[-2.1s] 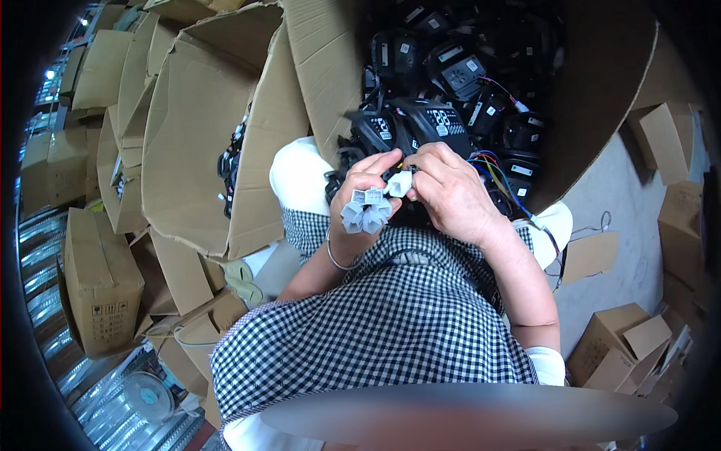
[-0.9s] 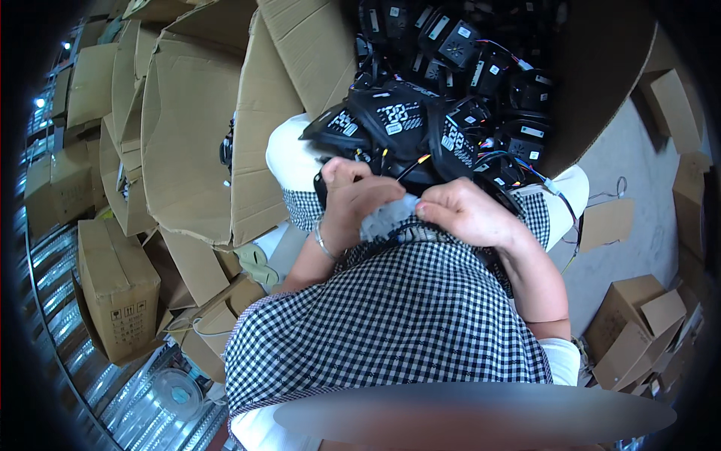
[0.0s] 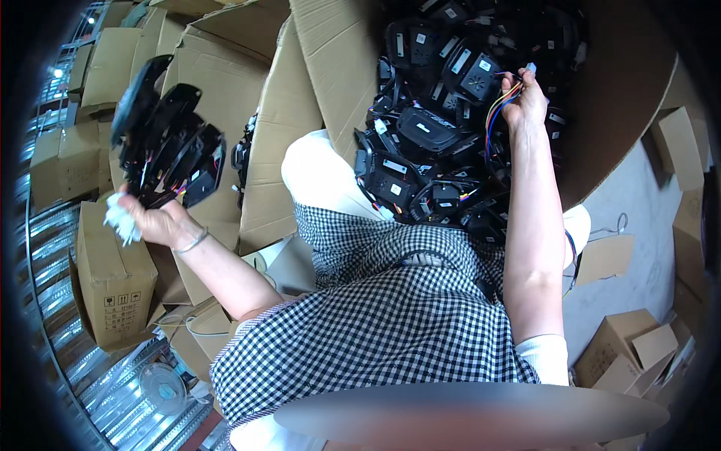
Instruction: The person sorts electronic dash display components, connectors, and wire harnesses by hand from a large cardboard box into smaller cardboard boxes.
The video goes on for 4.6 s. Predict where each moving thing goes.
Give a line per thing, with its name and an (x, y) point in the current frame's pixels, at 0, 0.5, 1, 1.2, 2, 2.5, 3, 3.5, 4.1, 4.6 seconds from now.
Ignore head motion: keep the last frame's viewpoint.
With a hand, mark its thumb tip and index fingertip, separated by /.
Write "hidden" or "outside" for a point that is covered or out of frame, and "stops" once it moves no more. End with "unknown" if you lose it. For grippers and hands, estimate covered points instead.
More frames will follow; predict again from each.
bunch of black dash displays: (167, 141) (243, 162) (231, 144) stops
multicolored test cable with white plug: (496, 118) (489, 137) (482, 173) (487, 189) (455, 173) (505, 67) (491, 152) (503, 173) (508, 164) (495, 173)
black dash display with white connector: (471, 73) (457, 89) (419, 141) (416, 155) (402, 147) (409, 156) (365, 145) (382, 152) (389, 147) (386, 138)
black dash display with white connector: hidden hidden hidden hidden hidden hidden (401, 113) (439, 141) (443, 144) (446, 127)
left hand: (127, 193)/(129, 180) (244, 169)/(232, 158) (421, 202)/(429, 177) (424, 217)/(429, 193) (414, 223)/(407, 205) (443, 228)/(434, 208) (439, 202)/(442, 176) (432, 215)/(434, 199) (421, 224)/(421, 208) (431, 220)/(439, 211)
right hand: (529, 71)/(519, 70) (487, 69)/(484, 70) (419, 213)/(424, 208) (443, 210)/(446, 221) (458, 169)/(458, 185) (516, 16)/(508, 14) (433, 201)/(429, 174) (460, 222)/(462, 220) (447, 218)/(445, 217) (395, 172)/(399, 167)

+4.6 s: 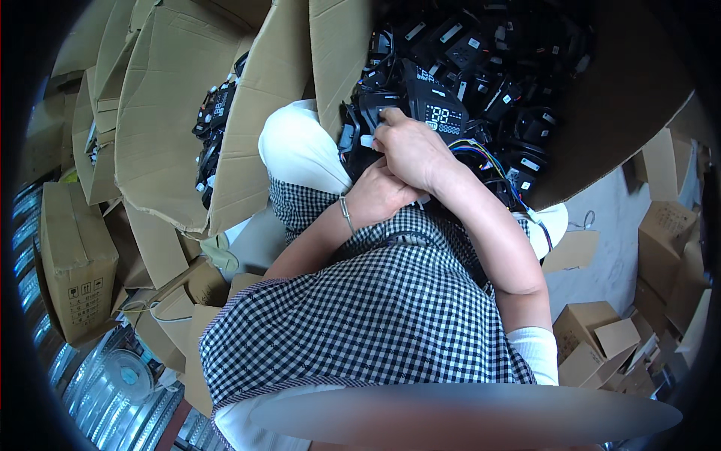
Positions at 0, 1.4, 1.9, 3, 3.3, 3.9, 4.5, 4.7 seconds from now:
multicolored test cable with white plug: (481, 156) (490, 160) (492, 158) (478, 42) (517, 174) (516, 176) (496, 152) (501, 152)
black dash display with white connector: (381, 113) (411, 143) (413, 142) (380, 101) (391, 99) (381, 96) (368, 98) (367, 101)
black dash display with white connector: (436, 108) (436, 130) (437, 130) (430, 124) (455, 111) (414, 108) (401, 106) (403, 107)
black dash display with white connector: hidden (370, 119) (370, 118) (405, 104) (416, 97) (387, 95) (370, 96) (369, 99)
black dash display with white connector: hidden hidden hidden (438, 53) (457, 105) (452, 117) (440, 114) (438, 120)
left hand: (415, 197)/(424, 189) (392, 205)/(407, 190) (390, 207)/(406, 191) (392, 145)/(388, 128) (413, 151)/(406, 138) (406, 157)/(416, 141) (408, 169)/(416, 157) (397, 179)/(410, 171)
right hand: (384, 147)/(387, 143) (422, 208)/(424, 211) (417, 207)/(425, 209) (476, 47)/(467, 48) (419, 158)/(423, 153) (470, 172)/(459, 184) (444, 183)/(449, 186) (446, 194)/(443, 193)

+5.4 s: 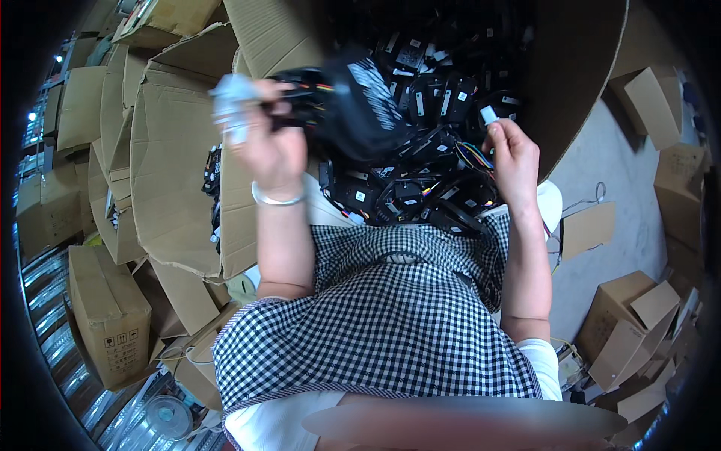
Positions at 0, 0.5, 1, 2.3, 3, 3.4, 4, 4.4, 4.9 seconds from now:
multicolored test cable with white plug: (475, 156) (451, 125) (514, 201) (485, 180) (495, 181) (479, 176) (469, 169) (489, 130) (498, 158)
black dash display with white connector: (355, 107) (207, 189) hidden hidden hidden hidden hidden hidden hidden
black dash display with white connector: (360, 110) (209, 190) hidden hidden hidden hidden hidden hidden hidden
black dash display with white connector: (358, 107) (207, 189) hidden hidden hidden hidden hidden hidden hidden
black dash display with white connector: (370, 101) (209, 189) hidden hidden hidden hidden hidden hidden hidden
black dash display with white connector: hidden hidden (391, 121) (385, 147) (390, 152) (386, 164) (387, 154) (377, 144) (369, 118)
black dash display with white connector: hidden hidden hidden hidden hidden hidden (415, 58) (430, 63) (400, 92)
left hand: (249, 114)/(244, 93) (182, 191)/(174, 188) (238, 174)/(221, 156) (406, 201)/(408, 185) (399, 205)/(404, 192) (406, 221)/(409, 210) (405, 225)/(406, 208) (372, 196)/(362, 172) (419, 152)/(421, 118)
right hand: (490, 125)/(487, 128) (458, 66)/(457, 63) (402, 100)/(407, 95) (419, 195)/(423, 195) (404, 203)/(411, 212) (405, 219)/(411, 217) (423, 211)/(432, 215) (460, 47)/(463, 46) (437, 138)/(432, 124)

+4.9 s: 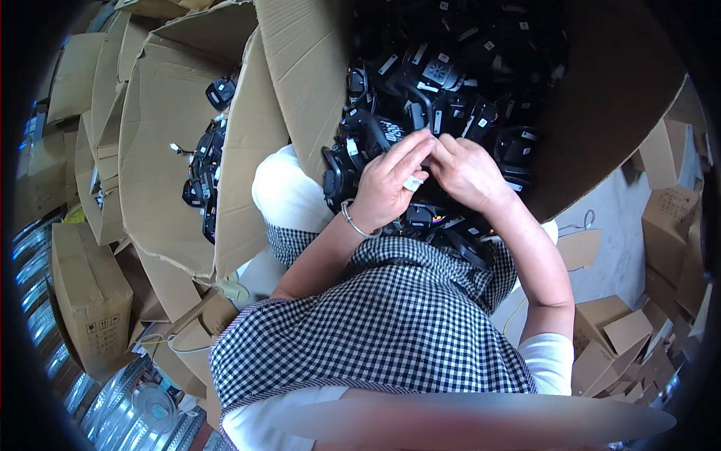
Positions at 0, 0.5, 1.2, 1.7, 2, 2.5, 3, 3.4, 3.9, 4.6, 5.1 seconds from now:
multicolored test cable with white plug: (493, 184) (499, 232) (455, 192) (461, 186) (480, 128) (418, 112) (453, 193) (460, 184) (469, 181) (471, 147) (421, 225)
black dash display with white connector: (377, 135) (347, 155) (339, 157) (339, 156) (351, 159) (338, 154) (343, 161) (341, 159) (341, 160) (341, 164) (335, 163)
black dash display with white connector: (411, 113) (382, 149) (383, 154) (389, 160) (405, 173) (383, 166) (377, 174) (373, 164) (372, 173) (366, 163) (356, 159)
black dash display with white connector: hidden hidden hidden hidden hidden (414, 134) (406, 152) (407, 162) (409, 173) (410, 158) (382, 151)
black dash display with white connector: hidden hidden hidden hidden hidden hidden hidden hidden hidden (405, 76) (413, 148)
left hand: (422, 175)/(429, 143) (384, 194)/(389, 167) (386, 199)/(396, 180) (376, 210)/(380, 199) (389, 219)/(384, 217) (375, 182)/(377, 159) (397, 211)/(403, 190) (381, 228)/(399, 218) (376, 242)/(395, 233) (393, 218)/(387, 213) (418, 208)/(411, 198)
right hand: (439, 161)/(436, 146) (426, 200)/(429, 188) (411, 200)/(411, 216) (413, 194)/(415, 207) (489, 68)/(482, 66) (422, 123)/(422, 114) (430, 212)/(431, 213) (423, 233)/(424, 230) (417, 243)/(414, 241) (441, 97)/(445, 95) (427, 228)/(424, 224)

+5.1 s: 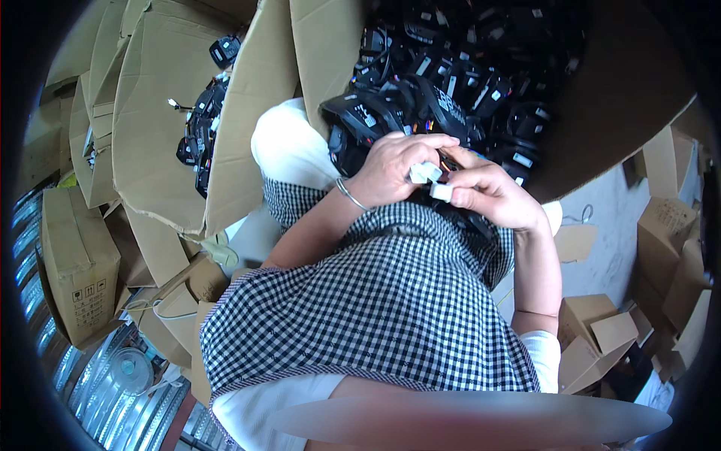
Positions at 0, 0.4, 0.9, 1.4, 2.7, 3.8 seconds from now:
multicolored test cable with white plug: (444, 193) (481, 163) (488, 166) (478, 26) (521, 197) (486, 179)
black dash display with white connector: (406, 110) (398, 107) (401, 109) (420, 113) hidden hidden
black dash display with white connector: (442, 110) (435, 115) (433, 123) (445, 114) hidden hidden
black dash display with white connector: hidden hidden hidden (439, 28) (460, 104) (455, 112)
left hand: (438, 176)/(432, 164) (424, 164)/(426, 151) (404, 182)/(413, 172) (418, 182)/(417, 169) (413, 163)/(421, 137) (410, 187)/(404, 177)
right hand: (451, 197)/(445, 193) (480, 187)/(476, 197) (429, 197)/(430, 205) (477, 23)/(476, 23) (440, 197)/(427, 184) (419, 195)/(416, 208)

